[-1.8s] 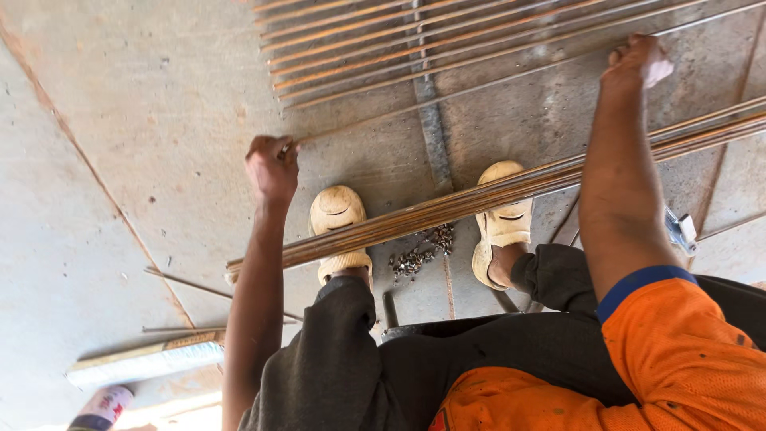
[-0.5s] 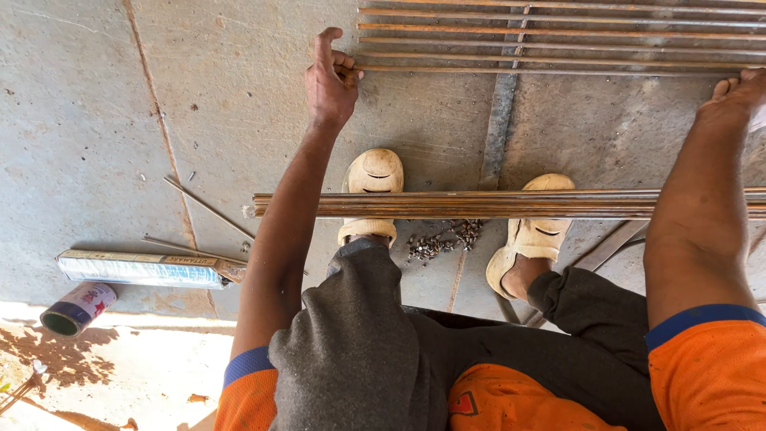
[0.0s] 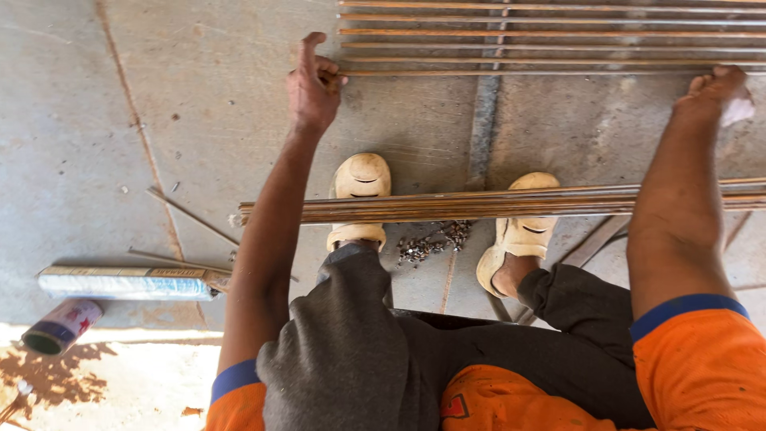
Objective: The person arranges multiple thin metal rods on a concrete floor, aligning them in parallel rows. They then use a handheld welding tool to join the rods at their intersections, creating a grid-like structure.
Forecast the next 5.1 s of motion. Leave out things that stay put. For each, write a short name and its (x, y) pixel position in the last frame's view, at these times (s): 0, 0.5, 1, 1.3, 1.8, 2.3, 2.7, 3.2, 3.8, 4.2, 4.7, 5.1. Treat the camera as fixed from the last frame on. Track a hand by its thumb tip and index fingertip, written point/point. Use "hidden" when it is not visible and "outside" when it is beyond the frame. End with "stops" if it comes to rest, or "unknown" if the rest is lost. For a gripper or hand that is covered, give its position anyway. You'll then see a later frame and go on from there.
thin metal rod: (553, 73) (567, 71) (568, 73) (555, 73) stops
thin metal rod: hidden hidden hidden hidden hidden hidden hidden hidden hidden (518, 188) (524, 164) (520, 148)
small metal spacer piece: hidden hidden hidden hidden hidden hidden (491, 97) (495, 79) (496, 71) (496, 63) hidden hidden
left hand: (345, 68)/(326, 22) (341, 65)/(327, 19) (340, 69)/(328, 18) (309, 90)/(282, 46) (263, 131)/(224, 103) (265, 139)/(238, 115) (316, 197)/(315, 191) (315, 198)/(314, 200) (308, 193)/(311, 201) (308, 195)/(302, 201) (280, 167)/(276, 165) (240, 157)/(233, 156)
right hand: (726, 60)/(738, 66) (725, 61)/(730, 68) (734, 59)/(730, 65) (672, 3)/outside (420, 248)/(405, 239) (414, 239)/(412, 238) (485, 85)/(477, 87) (494, 74)/(496, 72) (496, 76)/(493, 69) (606, 63)/(597, 55) (653, 139)/(654, 140) (643, 129)/(640, 121)

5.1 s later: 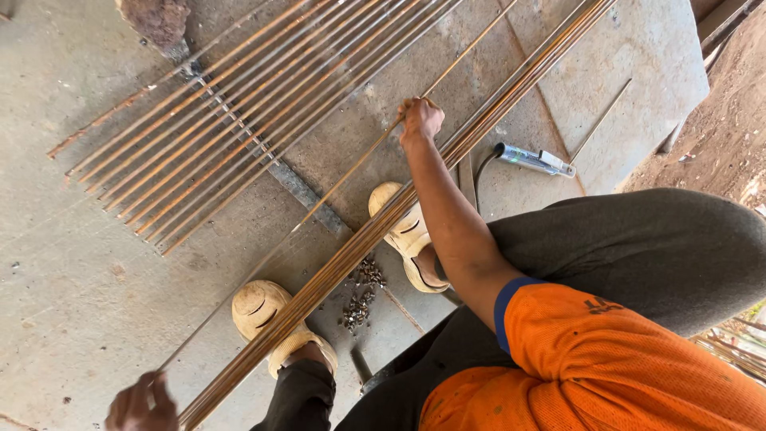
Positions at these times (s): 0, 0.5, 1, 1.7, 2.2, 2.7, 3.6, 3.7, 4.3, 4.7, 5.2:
thin metal rod: (341, 186) (358, 153) (350, 123) (306, 144) (312, 135) (320, 131) stops
small metal spacer piece: hidden hidden hidden hidden hidden hidden (352, 312) (348, 308) (306, 151) (296, 158) (294, 157)
left hand: (159, 370)/(152, 375) (211, 308)/(202, 307) (213, 263)/(203, 261) (184, 245)/(126, 243) (182, 245)/(118, 242) (174, 276)/(113, 285) (166, 328)/(111, 344) (167, 330)/(112, 346) (238, 352)/(244, 351) stops
right hand: (418, 97)/(413, 94) (432, 76)/(435, 72) (425, 39)/(436, 33) (413, 21)/(411, 19) (415, 28)/(420, 33) (302, 91)/(303, 89) (356, 306)/(352, 309) (351, 305)/(348, 308) (306, 149)/(300, 141) (298, 157)/(291, 152) (295, 154)/(289, 154)

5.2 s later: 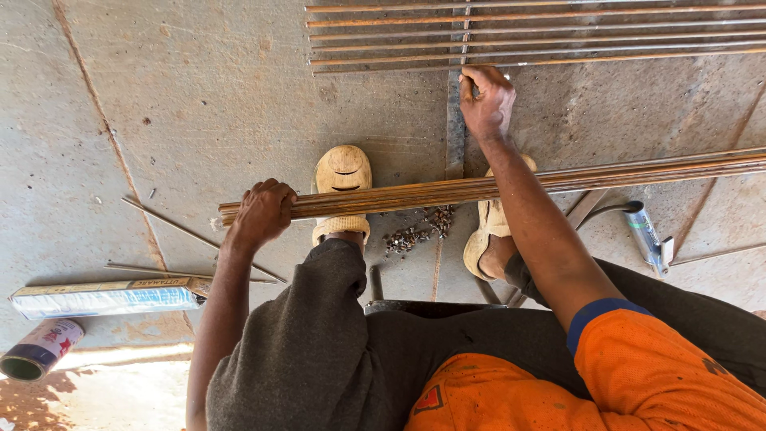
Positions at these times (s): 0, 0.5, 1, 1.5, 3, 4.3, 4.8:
thin metal rod: hidden (493, 171) (536, 132) (482, 118) (521, 67) (510, 76) (522, 75)
left hand: (284, 196)/(291, 203) (285, 194)/(286, 195) (279, 148)/(280, 145) (242, 149)/(237, 154) (317, 82)/(296, 51) (323, 89)/(299, 45) (320, 87)/(299, 45)
right hand: (463, 69)/(461, 64) (467, 69)/(461, 64) (598, 105)/(597, 104) (594, 101)/(593, 93) (646, 51)/(657, 59) (647, 53)/(646, 57) (647, 50)/(649, 58)

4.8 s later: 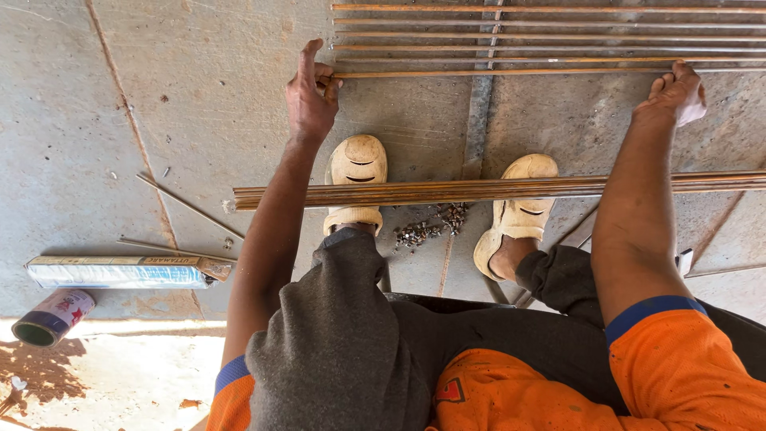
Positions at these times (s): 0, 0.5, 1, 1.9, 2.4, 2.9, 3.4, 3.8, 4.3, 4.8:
small metal spacer piece: hidden hidden hidden hidden hidden (450, 135) (487, 80) stops
right hand: (687, 52)/(688, 60) (682, 51)/(687, 57) (686, 49)/(690, 60) (459, 116)/(460, 103) (415, 238)/(408, 224) (453, 119)/(448, 117) (483, 70)/(485, 64) (479, 67)/(483, 66) (485, 64)/(485, 63) (493, 70)/(481, 63)

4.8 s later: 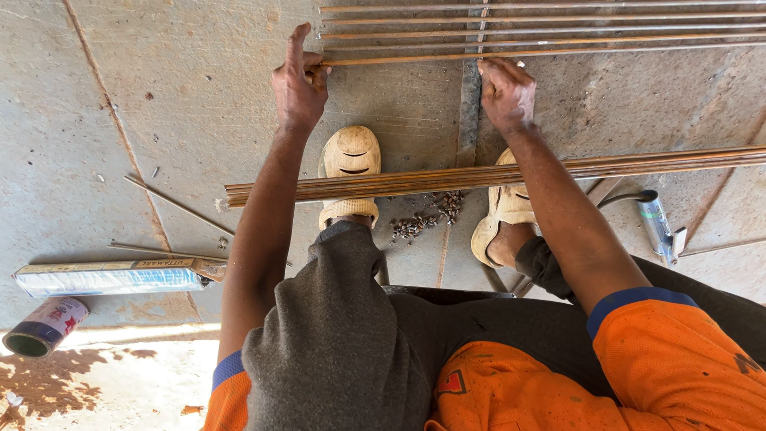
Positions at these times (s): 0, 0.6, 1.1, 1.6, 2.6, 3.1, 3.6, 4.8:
left hand: (329, 59)/(307, 12) (331, 61)/(312, 14) (321, 75)/(309, 32) (334, 66)/(331, 56) (314, 67)/(322, 54) (308, 62)/(309, 54) (315, 42)/(308, 15) (327, 60)/(306, 12)
right hand: (486, 56)/(473, 48) (479, 59)/(477, 53) (496, 53)/(493, 47) (603, 39)/(598, 51) (611, 37)/(610, 43) (635, 37)/(642, 38) (641, 40)/(641, 42) (641, 37)/(649, 47)

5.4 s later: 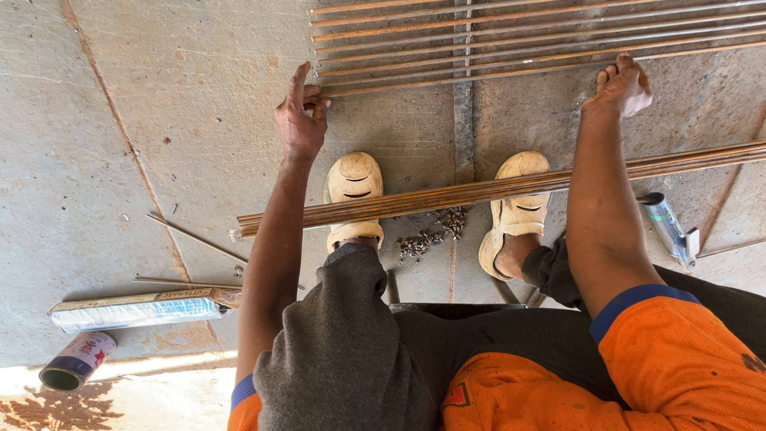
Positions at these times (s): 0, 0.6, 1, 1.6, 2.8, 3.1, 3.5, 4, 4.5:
left hand: (329, 92)/(307, 51) (284, 134)/(255, 108) (282, 160)/(266, 138) (292, 153)/(288, 141) (366, 92)/(368, 89) (365, 94)/(367, 90) (366, 95)/(368, 92) (356, 114)/(353, 114) (309, 200)/(311, 203)
right hand: (638, 46)/(635, 43) (465, 93)/(464, 84) (469, 80)/(469, 74) (470, 80)/(465, 76) (461, 74)/(462, 73) (472, 85)/(467, 77) (471, 85)/(467, 78) (517, 61)/(507, 65) (645, 95)/(650, 89)

